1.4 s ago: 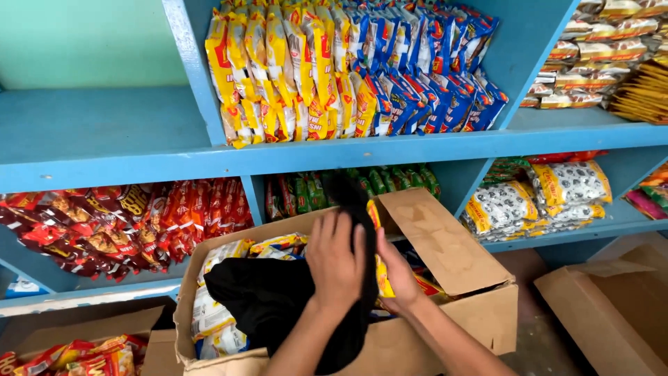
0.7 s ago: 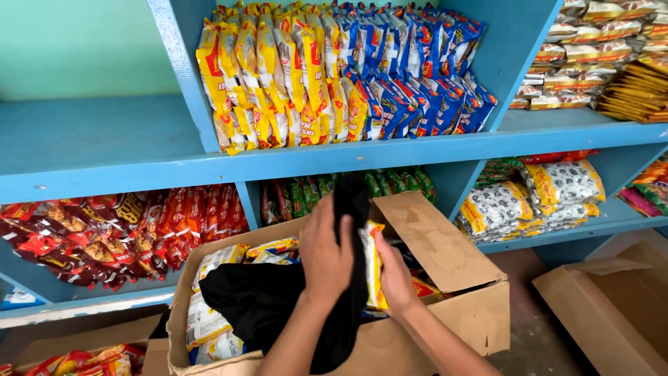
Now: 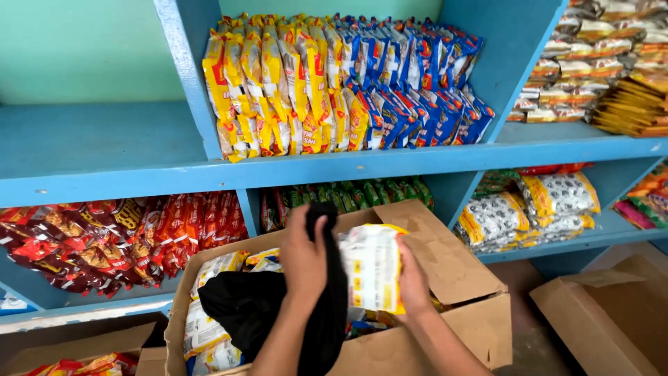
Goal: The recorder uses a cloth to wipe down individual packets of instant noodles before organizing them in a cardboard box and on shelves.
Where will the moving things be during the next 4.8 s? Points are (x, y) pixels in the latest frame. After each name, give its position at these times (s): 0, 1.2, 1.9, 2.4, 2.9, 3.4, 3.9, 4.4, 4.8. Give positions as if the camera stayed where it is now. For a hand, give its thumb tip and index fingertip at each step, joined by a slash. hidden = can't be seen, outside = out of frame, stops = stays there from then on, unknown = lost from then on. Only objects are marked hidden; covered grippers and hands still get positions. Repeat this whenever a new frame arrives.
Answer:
black cloth: (271, 305) (287, 306) (284, 311) (285, 303) stops
yellow instant noodle packet: (373, 268) (388, 251) (386, 243) (371, 277) (391, 267) (395, 260) (369, 278) (381, 262) (369, 266)
left hand: (323, 222)/(313, 209) (391, 263)/(383, 221) (394, 268)/(377, 225) (344, 214)/(359, 225) (397, 246)/(399, 224) (394, 260)/(386, 226) (342, 215)/(356, 223) (371, 233)/(372, 211) (341, 221)/(351, 213)
right hand: (403, 243)/(382, 239) (408, 248)/(381, 250) (391, 263)/(405, 236) (392, 264)/(380, 282) (408, 257)/(389, 254) (415, 250)/(393, 254) (390, 262)/(375, 283) (401, 244)/(379, 256) (391, 251)/(372, 265)

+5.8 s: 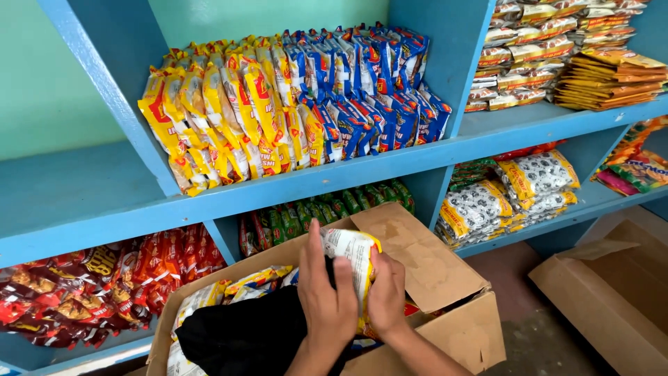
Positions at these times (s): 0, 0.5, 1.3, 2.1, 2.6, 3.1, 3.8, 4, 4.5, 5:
black cloth: (256, 332) (254, 333) (242, 342) (226, 348) (237, 339) (242, 338) (243, 344) (239, 343) (239, 335) (244, 332)
yellow instant noodle packet: (353, 266) (350, 270) (354, 253) (335, 251) (361, 268) (367, 282) (365, 270) (362, 286) (357, 270) (356, 257)
left hand: (342, 260)/(318, 224) (327, 257)/(318, 233) (353, 270)/(324, 232) (321, 281)/(301, 267) (350, 293)/(336, 248) (336, 257)/(314, 231) (370, 280)/(358, 241) (317, 247)/(319, 234) (328, 253)/(319, 228) (343, 278)/(309, 247)
right hand: (377, 256)/(362, 277) (375, 255)/(354, 272) (359, 266)/(369, 239) (394, 227)/(386, 219) (401, 242)/(348, 241) (385, 261)/(364, 264) (387, 254)/(368, 248) (375, 272)/(365, 265) (381, 240)/(347, 240) (383, 238)/(346, 222)

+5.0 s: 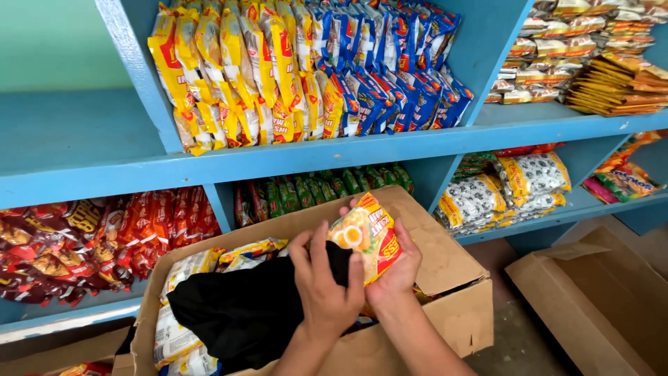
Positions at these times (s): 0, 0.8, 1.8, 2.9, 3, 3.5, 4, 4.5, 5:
black cloth: (250, 305) (245, 307) (242, 312) (237, 313) (236, 310) (247, 314) (243, 309) (254, 310) (250, 312)
yellow instant noodle packet: (365, 238) (368, 273) (369, 263) (342, 251) (351, 238) (363, 259) (373, 258) (365, 270) (381, 264)
left hand: (357, 258)/(325, 223) (349, 224)/(347, 222) (350, 224)/(336, 213) (308, 248)/(302, 241) (312, 258)/(310, 243) (329, 266)/(330, 264) (292, 249)/(303, 251) (325, 223)/(335, 230) (342, 258)/(348, 249)
right hand: (396, 221)/(358, 201) (397, 246)/(373, 257) (391, 228)/(362, 229) (366, 284)/(362, 219) (383, 255)/(386, 217) (412, 214)/(386, 220) (412, 218)/(397, 224) (399, 242)/(380, 243) (421, 231)/(404, 236)

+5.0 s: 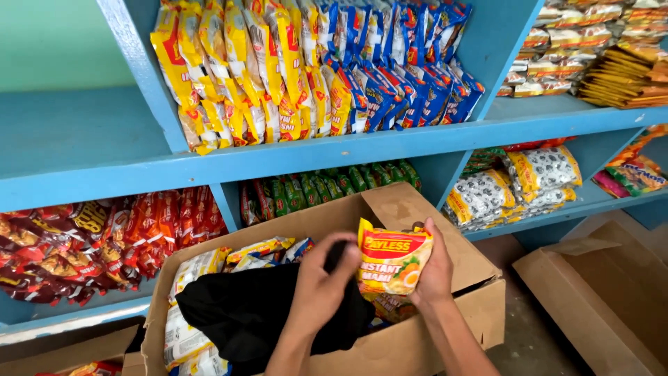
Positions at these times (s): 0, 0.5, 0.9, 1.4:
yellow instant noodle packet: (392, 259) (383, 257) (376, 266) (385, 247)
left hand: (355, 254)/(360, 244) (339, 259)/(334, 255) (329, 247)/(324, 245) (391, 245)/(354, 208)
right hand: (433, 225)/(416, 231) (436, 230)/(429, 247) (412, 257)/(378, 240) (411, 253)/(383, 254)

